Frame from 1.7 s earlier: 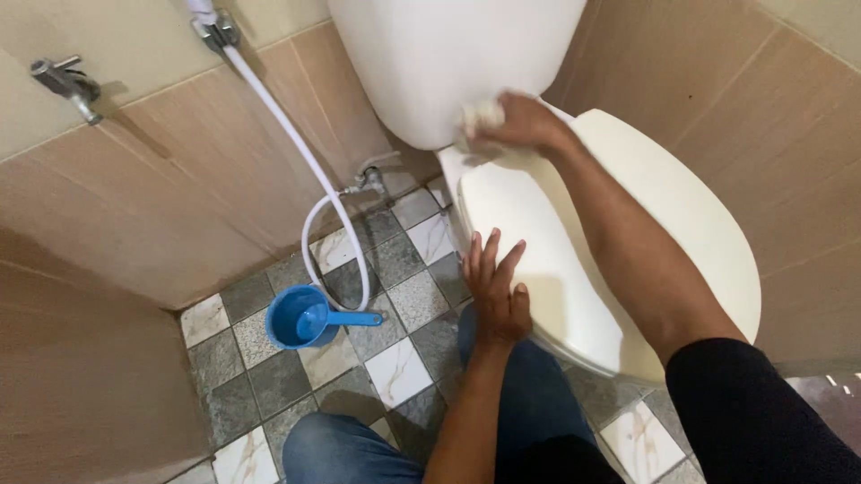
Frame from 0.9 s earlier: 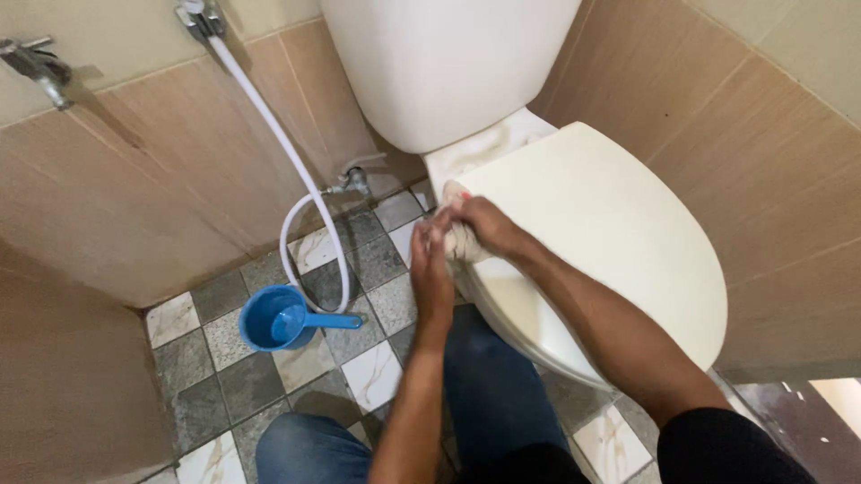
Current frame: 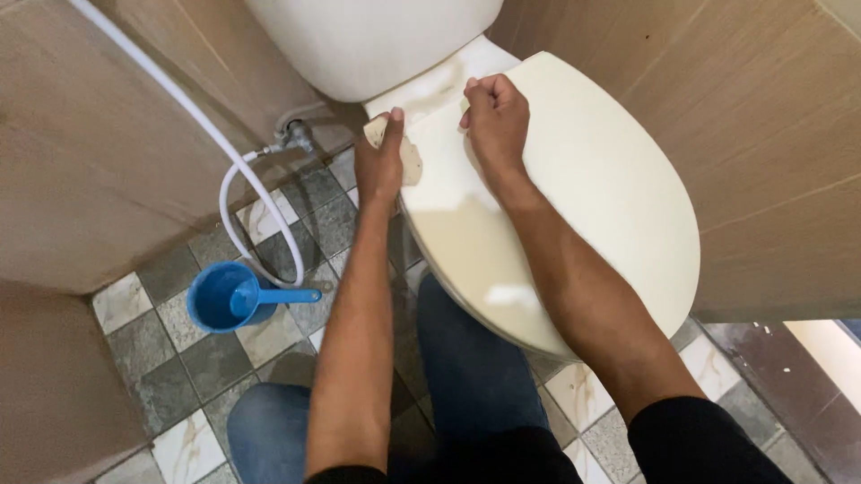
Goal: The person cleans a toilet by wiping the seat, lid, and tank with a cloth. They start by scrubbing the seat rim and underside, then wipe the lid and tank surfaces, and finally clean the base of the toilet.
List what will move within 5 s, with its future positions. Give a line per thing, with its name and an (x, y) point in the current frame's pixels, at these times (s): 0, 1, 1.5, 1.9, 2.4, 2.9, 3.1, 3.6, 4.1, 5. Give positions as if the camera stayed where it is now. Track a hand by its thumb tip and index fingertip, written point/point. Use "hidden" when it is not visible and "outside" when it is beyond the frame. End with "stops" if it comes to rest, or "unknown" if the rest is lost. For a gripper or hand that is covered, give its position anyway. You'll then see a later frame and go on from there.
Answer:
beige cleaning cloth: (396, 148) (450, 308) (402, 231) (395, 226) (460, 297) (417, 259) (384, 228) outside outside outside
left hand: (392, 119)/(400, 130) (452, 283)/(433, 278) (413, 219)/(399, 225) (397, 219)/(404, 230) (449, 284)/(457, 292) (427, 247)/(426, 249) (375, 215)/(362, 212) outside outside outside

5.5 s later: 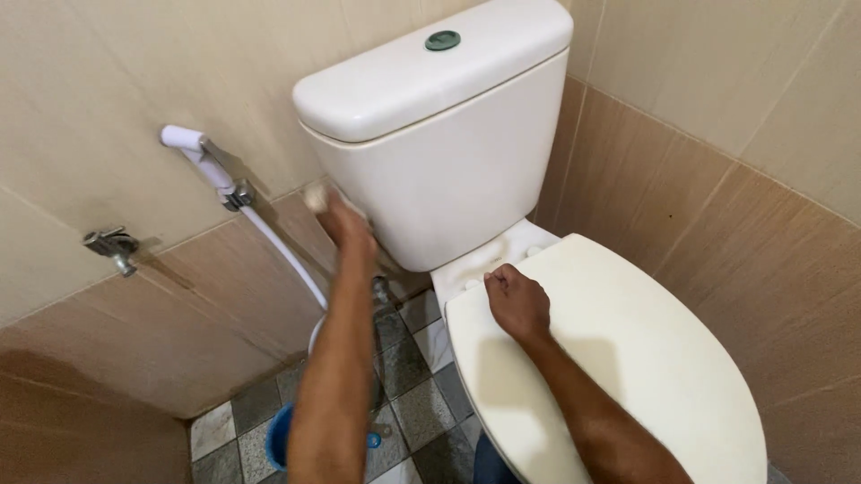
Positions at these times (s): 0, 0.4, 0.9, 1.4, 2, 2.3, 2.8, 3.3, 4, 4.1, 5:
beige cleaning cloth: (327, 202) (326, 196) (332, 187) (383, 269) (462, 189) (507, 263) (544, 169) (606, 95) (519, 74) (439, 112) (517, 179)
left hand: (324, 191)/(325, 194) (334, 191)/(326, 194) (336, 169)/(334, 178) (394, 252)/(391, 264) (453, 174)/(455, 171) (494, 250)/(502, 255) (544, 369)/(534, 339) (546, 375)/(535, 343) (534, 377)/(526, 344) (533, 379)/(527, 347) (543, 379)/(533, 346)
right hand: (491, 275)/(491, 286) (495, 277)/(495, 288) (497, 279)/(496, 291) (495, 282)/(494, 292) (511, 264)/(525, 252) (494, 272)/(512, 251) (497, 181)/(542, 140) (578, 89)/(597, 85) (507, 68)/(517, 78) (420, 135)/(432, 96) unknown

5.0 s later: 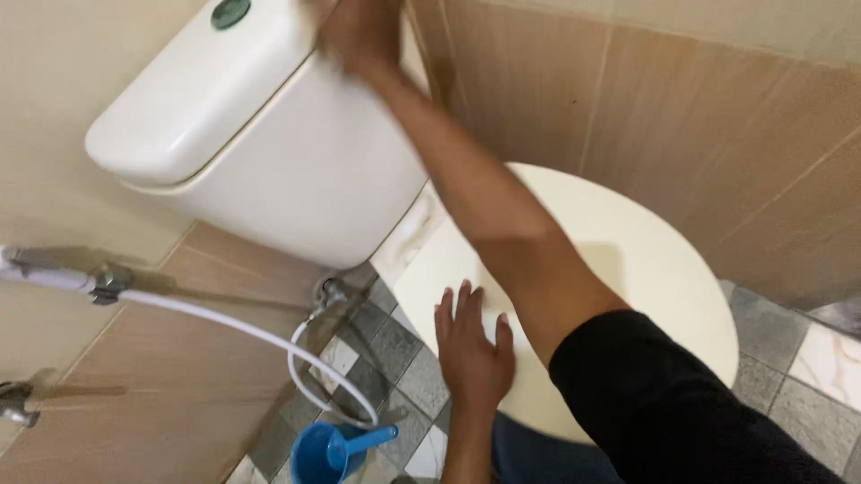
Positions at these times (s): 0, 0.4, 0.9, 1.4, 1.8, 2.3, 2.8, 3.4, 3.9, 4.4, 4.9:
beige cleaning cloth: (384, 132) (425, 136) (388, 73) (329, 169) (296, 85) (423, 141) (375, 178) (302, 234) (447, 139) (353, 186) (427, 189)
left hand: (501, 319)/(480, 292) (498, 321)/(479, 292) (506, 318)/(484, 280) (510, 326)/(499, 291) (502, 323)/(498, 292) (506, 315)/(488, 287) (490, 305)/(470, 278) (484, 315)/(468, 288) (478, 309)/(463, 286) (484, 315)/(468, 286) (477, 308)/(460, 283)

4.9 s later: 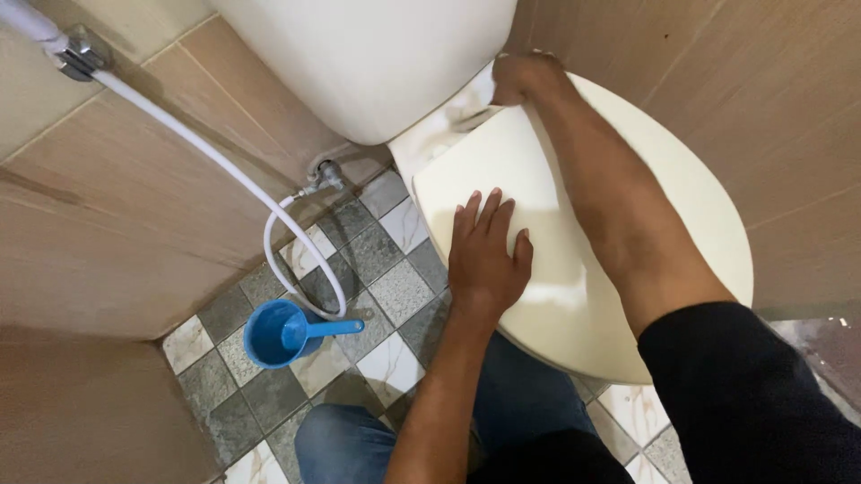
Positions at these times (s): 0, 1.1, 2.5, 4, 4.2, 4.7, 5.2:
beige cleaning cloth: (487, 105) (500, 69) (416, 113) (452, 147) (563, 61) (455, 154) outside
left hand: (520, 231)/(510, 201) (522, 230)/(513, 200) (530, 234)/(521, 204) (529, 228)/(520, 199) (528, 223)/(517, 195) (531, 210)/(522, 179) outside
right hand: (508, 92)/(506, 89) (520, 56)/(517, 43) (418, 107)/(422, 99) (458, 146)/(448, 141) (584, 79)/(558, 66) (476, 162)/(462, 131) outside

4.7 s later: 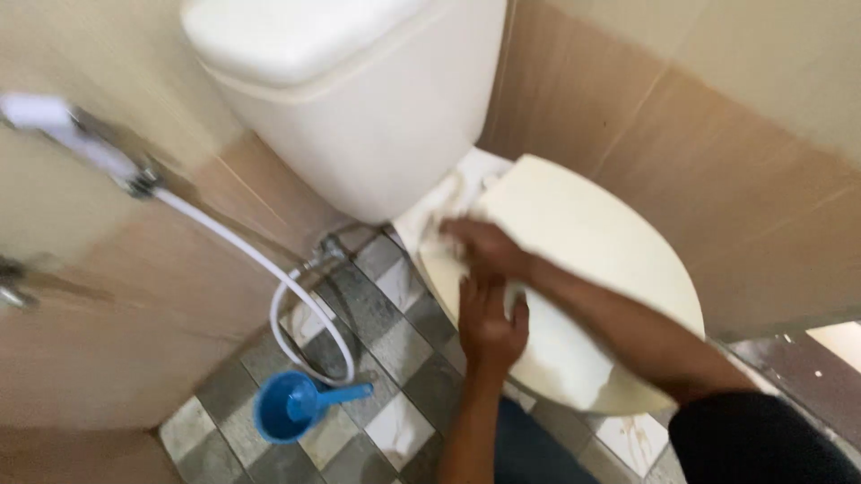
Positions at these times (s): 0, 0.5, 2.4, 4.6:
beige cleaning cloth: (444, 239) (515, 120) (543, 165) (207, 147)
left hand: (518, 294)/(507, 267) outside/(251, 41) (310, 52)/(255, 91) outside
right hand: (463, 245)/(448, 219) (529, 85)/(529, 97) (622, 199)/(592, 167) (270, 126)/(247, 127)

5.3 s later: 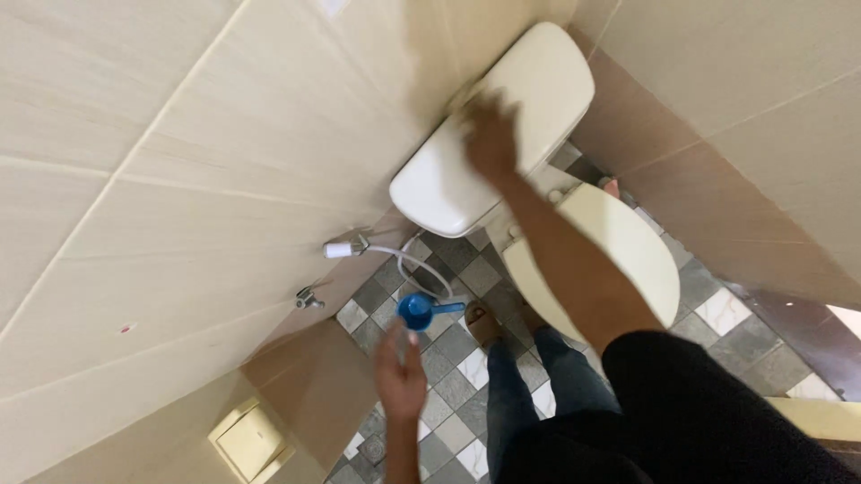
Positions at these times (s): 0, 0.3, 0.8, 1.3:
beige cleaning cloth: (474, 108) (446, 160) (457, 186) (595, 70)
left hand: (414, 342)/(404, 320) (384, 182)/(340, 131) (308, 148)/(279, 106) (310, 141)/(279, 98)
right hand: (469, 133)/(465, 112) (452, 186)/(442, 158) (454, 217)/(446, 201) (580, 89)/(599, 68)

